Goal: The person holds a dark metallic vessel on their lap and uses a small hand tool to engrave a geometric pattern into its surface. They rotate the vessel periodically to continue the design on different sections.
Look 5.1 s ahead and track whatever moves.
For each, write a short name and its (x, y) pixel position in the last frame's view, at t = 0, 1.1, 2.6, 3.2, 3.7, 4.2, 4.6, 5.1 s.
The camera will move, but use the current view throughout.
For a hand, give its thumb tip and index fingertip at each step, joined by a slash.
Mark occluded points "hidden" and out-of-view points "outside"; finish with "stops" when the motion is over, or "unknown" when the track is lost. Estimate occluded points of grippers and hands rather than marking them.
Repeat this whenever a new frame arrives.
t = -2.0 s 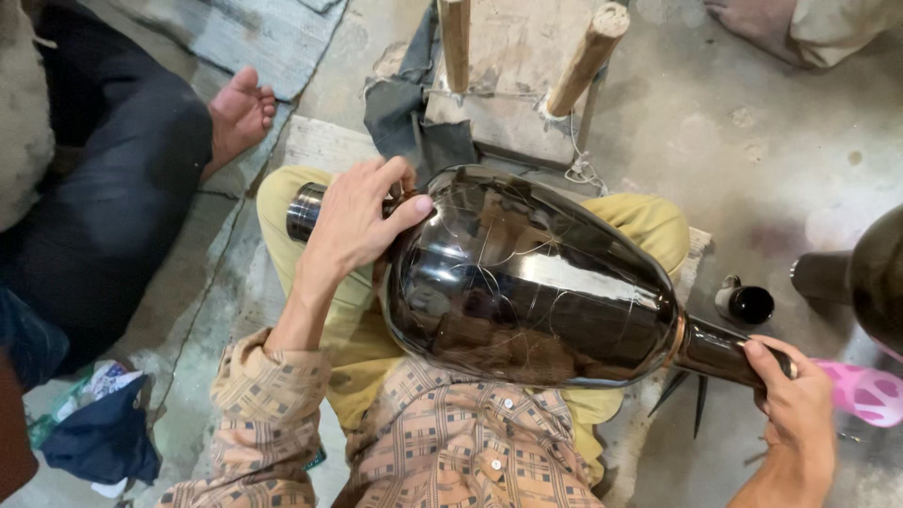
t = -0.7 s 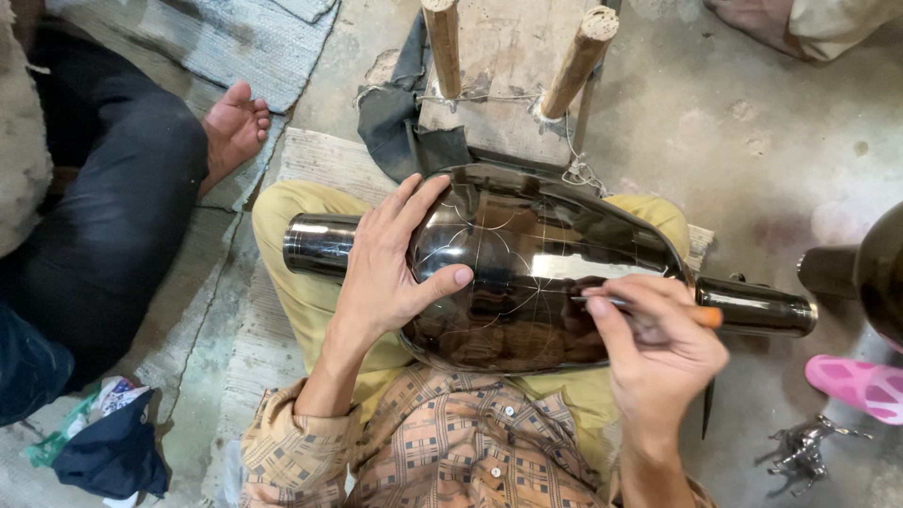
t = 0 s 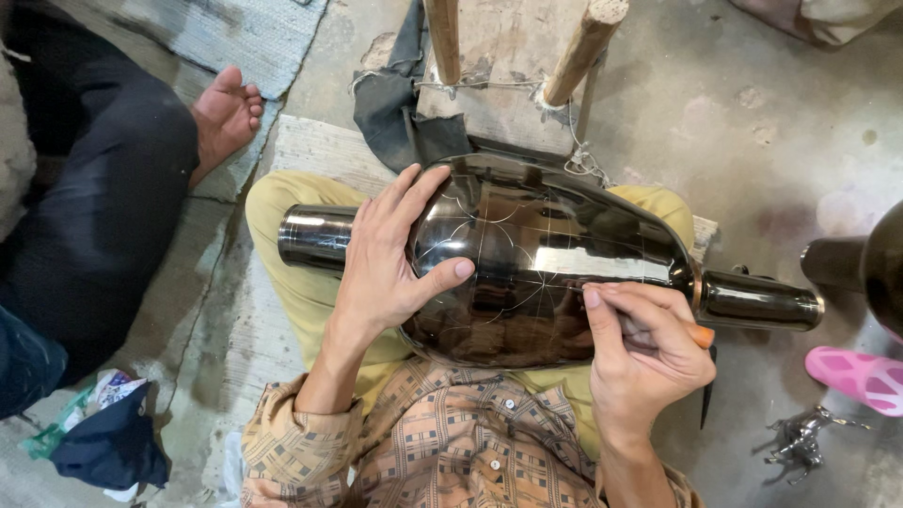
dark metallic vase: (543, 262) (539, 258) (534, 260) (533, 261) (530, 263) (524, 266) (519, 266) (516, 264)
orange-handled engraving tool: (660, 317) (653, 321) (646, 316) (634, 315) (627, 311) stops
right hand: (591, 290)/(607, 287) (593, 287)/(608, 295) (579, 292)/(593, 296) (570, 302)/(580, 306) (570, 305)/(577, 311) (566, 310)/(574, 317) stops

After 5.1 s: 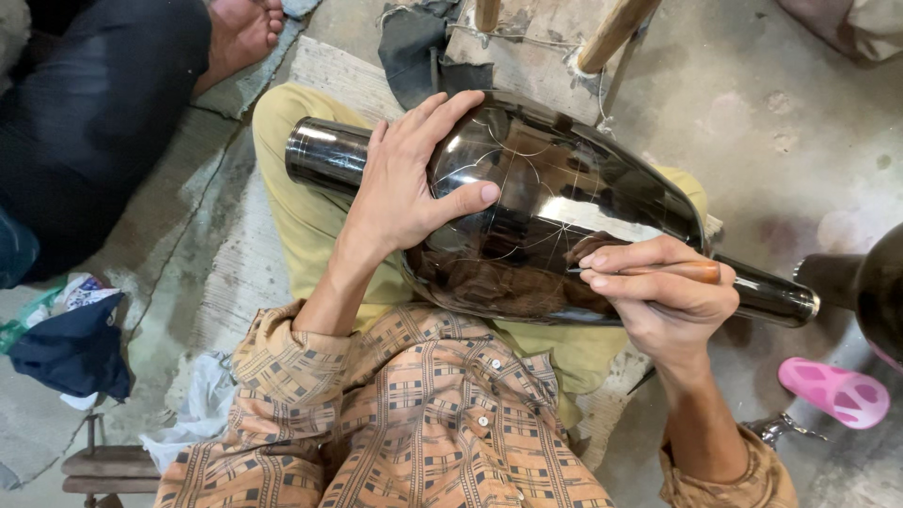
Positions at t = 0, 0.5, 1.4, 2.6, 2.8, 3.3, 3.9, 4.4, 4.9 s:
dark metallic vase: (547, 210) (547, 208) (565, 204) (574, 207) (568, 206) (581, 189) (577, 183) stops
orange-handled engraving tool: (649, 271) (649, 268) (850, 274) (830, 287) (828, 292) (701, 245) (694, 246) (690, 245) (685, 244)
left hand: (497, 200)/(471, 97) (497, 199)/(471, 94) (497, 198)/(474, 87) (482, 156)/(446, 73) (511, 175)/(470, 75) (505, 167)/(468, 74) (501, 163)/(467, 71) unknown
right hand: (590, 271)/(598, 273) (594, 276)/(598, 278) (799, 249)/(810, 236) (785, 286)/(805, 265) (777, 271)/(805, 256) (648, 225)/(670, 209) (629, 213)/(645, 210) (624, 213)/(641, 210) (615, 213)/(633, 212)

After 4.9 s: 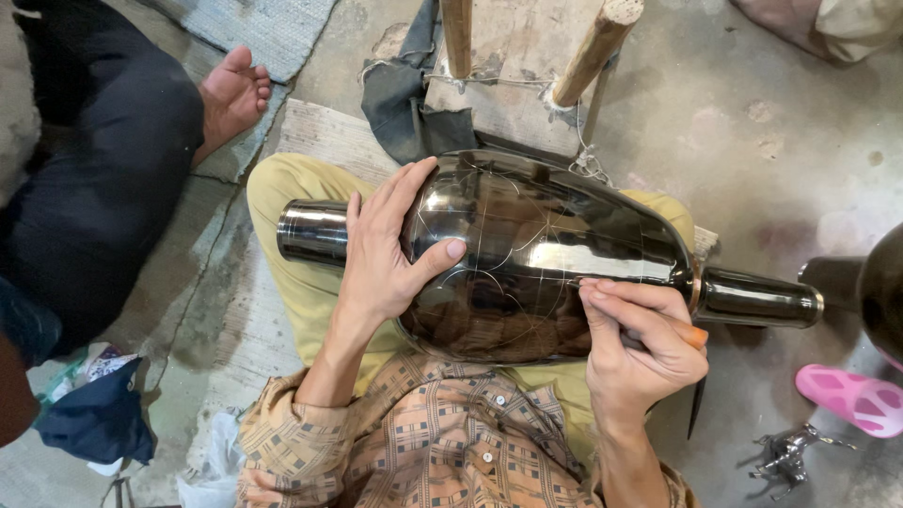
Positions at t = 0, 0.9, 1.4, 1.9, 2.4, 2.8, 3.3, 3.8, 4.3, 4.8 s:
dark metallic vase: (542, 258) (538, 259) (532, 263) (529, 261) (526, 262) (524, 264) stops
orange-handled engraving tool: (652, 315) (643, 311) (634, 312) (628, 306) (626, 303) (625, 305) (624, 303) stops
right hand: (583, 285)/(598, 286) (578, 289)/(590, 290) (574, 298)/(583, 302) (572, 304)/(578, 308) (574, 313)/(579, 314) (571, 315)/(575, 319) (574, 318)/(574, 323) (573, 323)/(572, 327) (575, 321)/(573, 327) (580, 328)/(576, 335)

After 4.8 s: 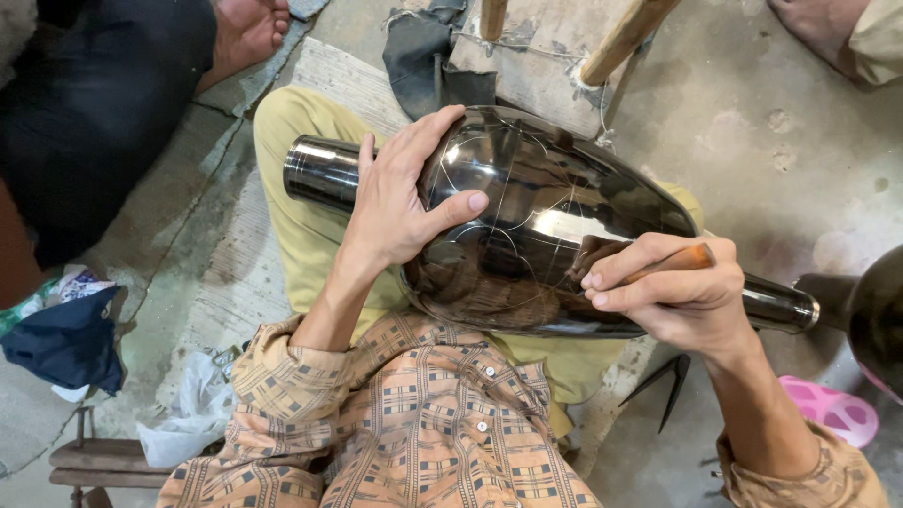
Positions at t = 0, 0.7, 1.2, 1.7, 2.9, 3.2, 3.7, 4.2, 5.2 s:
dark metallic vase: (546, 224) (557, 223) (558, 227) (561, 226) (568, 227) (565, 225) stops
orange-handled engraving tool: (649, 270) (799, 279) (841, 323) (808, 334) (682, 279) (670, 284) (671, 290) (672, 293) (664, 292)
left hand: (486, 205)/(454, 110) (488, 205)/(455, 109) (466, 181)/(449, 107) (410, 145)/(359, 155) (503, 217)/(467, 114) stops
right hand: (601, 294)/(600, 299) (747, 287)/(751, 275) (771, 285)/(802, 283) (781, 289)/(779, 298) (623, 254)/(651, 236) (609, 256)/(636, 244) (614, 255)/(627, 258) (619, 253)/(632, 258) (606, 254)/(623, 258)

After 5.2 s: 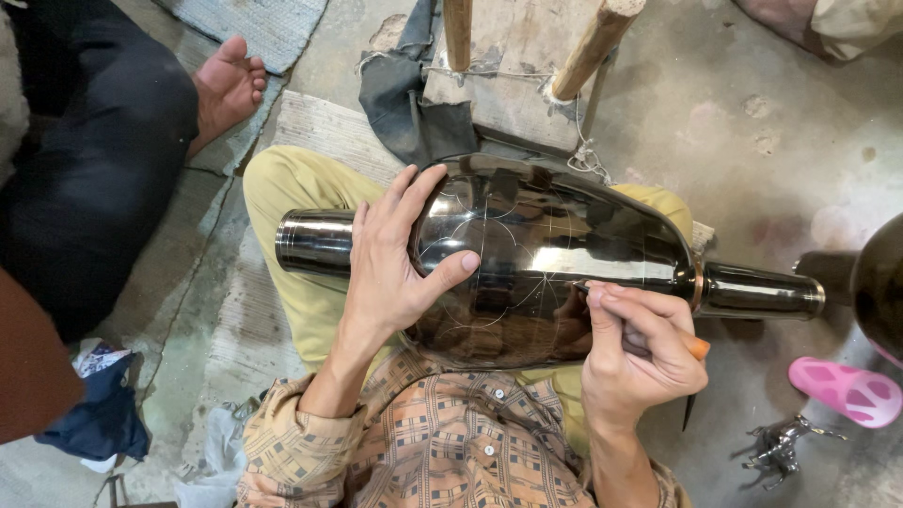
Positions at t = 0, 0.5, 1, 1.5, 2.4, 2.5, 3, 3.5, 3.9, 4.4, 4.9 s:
right hand: (592, 288)/(609, 292) (597, 287)/(611, 293) (590, 288)/(604, 294) (584, 294)/(597, 298) (582, 305)/(591, 312) (585, 302)/(594, 309) (582, 305)/(591, 312) (578, 314)/(589, 319) (584, 314)/(592, 320) (586, 323)/(592, 326) (592, 329)/(597, 333)

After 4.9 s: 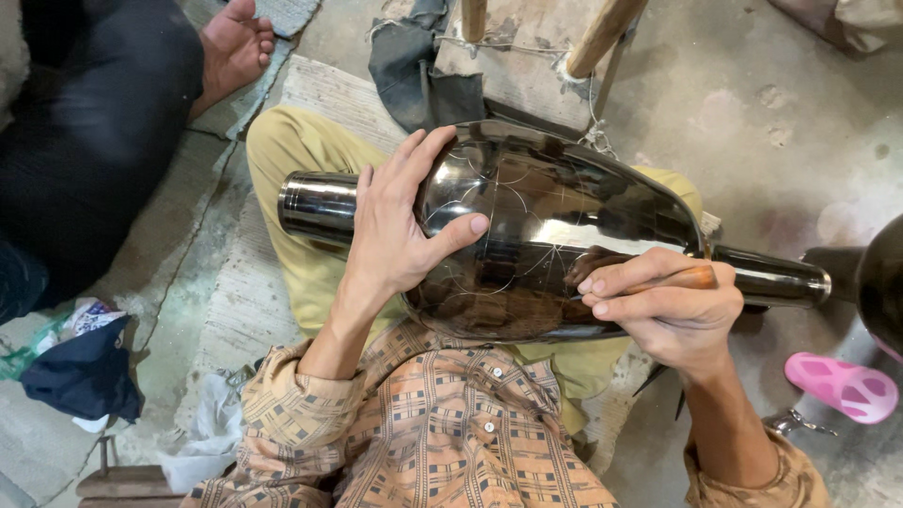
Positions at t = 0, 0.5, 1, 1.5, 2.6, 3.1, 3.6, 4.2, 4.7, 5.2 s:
dark metallic vase: (549, 234) (548, 234) (553, 236) (550, 241) (558, 215) (559, 215) (555, 210) stops
orange-handled engraving tool: (649, 285) (655, 286) (865, 300) (822, 305) (870, 322) (668, 271) (661, 274) stops
left hand: (486, 229)/(443, 132) (486, 228)/(443, 133) (452, 229)/(432, 135) (346, 160)/(323, 161) (504, 213)/(459, 111) (505, 207)/(458, 107) (502, 202)/(455, 105) stops
right hand: (597, 302)/(602, 304) (609, 293)/(619, 295) (798, 267)/(832, 266) (787, 278)/(799, 271) (830, 302)/(871, 290) (603, 250)/(623, 238) (601, 242)/(617, 237) (597, 240)/(613, 240) (590, 240)/(605, 240) (588, 237)/(606, 237)

